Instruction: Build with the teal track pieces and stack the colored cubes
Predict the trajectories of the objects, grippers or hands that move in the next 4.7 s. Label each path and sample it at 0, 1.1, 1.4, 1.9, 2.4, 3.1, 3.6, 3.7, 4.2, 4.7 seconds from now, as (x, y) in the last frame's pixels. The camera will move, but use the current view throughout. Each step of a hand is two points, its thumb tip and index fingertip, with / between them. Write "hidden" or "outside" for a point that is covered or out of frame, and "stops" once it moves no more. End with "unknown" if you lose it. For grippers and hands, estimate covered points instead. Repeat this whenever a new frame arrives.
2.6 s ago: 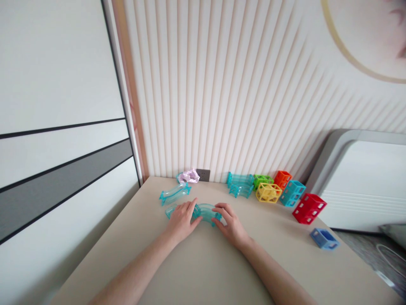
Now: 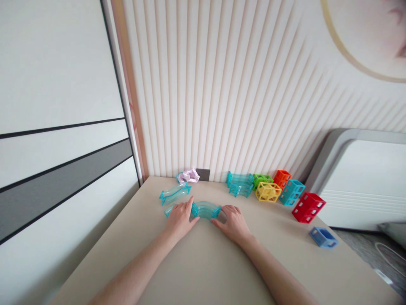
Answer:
curved teal track piece: (206, 213) (206, 213) (205, 212) (206, 212) (206, 212) (214, 208) (233, 205) (237, 204) (243, 202) (244, 200)
curved teal track piece: (207, 208) (206, 207) (206, 206) (206, 206) (206, 206) (215, 202) (234, 200) (237, 199) (244, 197) (245, 196)
right hand: (213, 219)/(218, 213) (212, 218)/(216, 211) (212, 218)/(215, 214) (212, 218)/(216, 212) (213, 217)/(217, 214) (223, 213)/(226, 210) (241, 209)/(244, 208) (245, 209)/(247, 207) (251, 206)/(253, 205) (251, 205)/(253, 203)

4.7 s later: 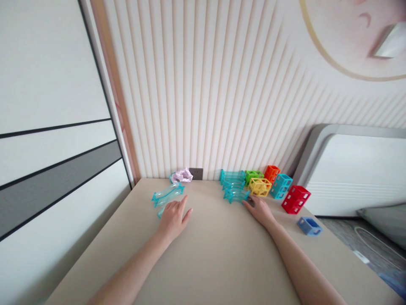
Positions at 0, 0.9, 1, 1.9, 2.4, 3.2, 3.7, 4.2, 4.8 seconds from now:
long wavy teal track piece: (168, 195) (168, 195) (168, 195) (168, 195) (170, 194) (169, 191) (204, 204) (212, 219) (231, 211)
left hand: (190, 209)/(188, 197) (187, 209)/(187, 198) (187, 209)/(187, 198) (187, 213)/(190, 209) (168, 197)/(170, 192) (160, 195)/(162, 195) (191, 210)/(193, 211) (201, 225)/(205, 221) (197, 221)/(200, 221)
right hand: (244, 201)/(246, 199) (244, 201)/(245, 198) (244, 201)/(246, 198) (228, 212)/(229, 219) (231, 212)/(231, 219) (231, 212)/(232, 219) (232, 212)/(229, 200) (226, 219)/(222, 218) (235, 214)/(230, 207)

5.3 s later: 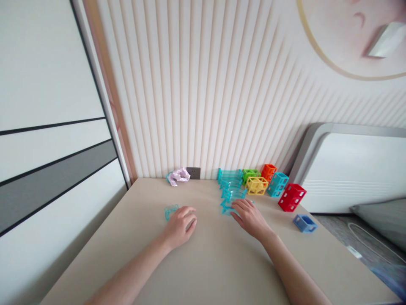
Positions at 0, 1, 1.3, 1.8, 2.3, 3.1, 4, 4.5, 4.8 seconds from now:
small square teal piece: (171, 213) (171, 213) (173, 211) (176, 208) (176, 211) (170, 203) (167, 198) (154, 192) (156, 192)
lilac and white twist puzzle: (179, 176) (179, 176) (179, 176) (179, 176) (179, 176) (178, 175) (179, 189) (187, 183) (187, 183)
left hand: (194, 221)/(196, 223) (193, 220)/(196, 223) (188, 212)/(192, 212) (180, 208)/(176, 204) (183, 214)/(180, 206) (174, 205)/(172, 198) (172, 198)/(167, 190) (158, 189)/(157, 186) (147, 190)/(160, 186)
right hand: (232, 212)/(230, 209) (234, 209)/(233, 210) (235, 208)/(234, 210) (235, 209)/(231, 206) (233, 209)/(232, 207) (180, 187)/(176, 180) (182, 194)/(181, 194) (167, 184)/(168, 179) (168, 189)/(169, 185)

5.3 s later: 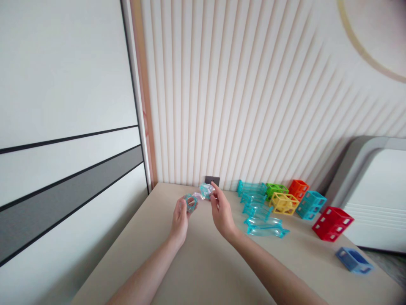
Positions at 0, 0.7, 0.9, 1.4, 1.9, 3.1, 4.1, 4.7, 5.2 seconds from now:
small square teal piece: (190, 202) (214, 216) (212, 214) (213, 215) (215, 217) (218, 222) (221, 232) (266, 232) (295, 232)
small square teal piece: (206, 191) (223, 218) (222, 218) (219, 218) (219, 218) (220, 220) (224, 230) (268, 229) (296, 229)
left hand: (185, 199)/(189, 199) (208, 215)/(207, 216) (207, 214)/(206, 212) (207, 215)/(211, 212) (210, 217)/(214, 218) (213, 222)/(217, 221) (217, 230)/(222, 231) (216, 226)/(222, 234) (218, 229)/(225, 238)
right hand: (213, 196)/(211, 183) (224, 228)/(227, 208) (223, 227)/(226, 207) (221, 228)/(223, 210) (223, 227)/(222, 208) (217, 231)/(225, 209) (216, 239)/(217, 213) (272, 218)/(273, 198) (294, 239)/(283, 217)

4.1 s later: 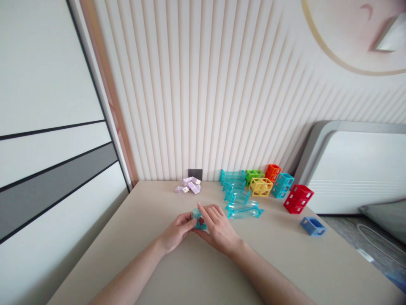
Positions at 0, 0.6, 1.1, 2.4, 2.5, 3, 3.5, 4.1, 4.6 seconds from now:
small square teal piece: (200, 220) (243, 214) (268, 210) stops
small square teal piece: (202, 219) (244, 212) (269, 208) stops
lilac and white twist puzzle: (190, 186) (190, 186) (190, 186) (190, 186) (190, 186) (190, 186) (191, 185) (183, 189) (191, 205)
left hand: (197, 219)/(203, 219) (196, 216)/(203, 222) (197, 218)/(205, 226) (198, 223)/(205, 227) (198, 223)/(205, 226) (193, 212)/(194, 215) (181, 192)/(183, 184) (180, 195)/(178, 198) (186, 206)/(186, 207)
right hand: (197, 228)/(196, 203) (249, 201)/(250, 182) (269, 217)/(260, 199) (267, 212)/(272, 200) (268, 212)/(271, 200) (273, 212)/(274, 196) (189, 230)/(181, 220) (200, 221)/(196, 207) (201, 215)/(201, 203)

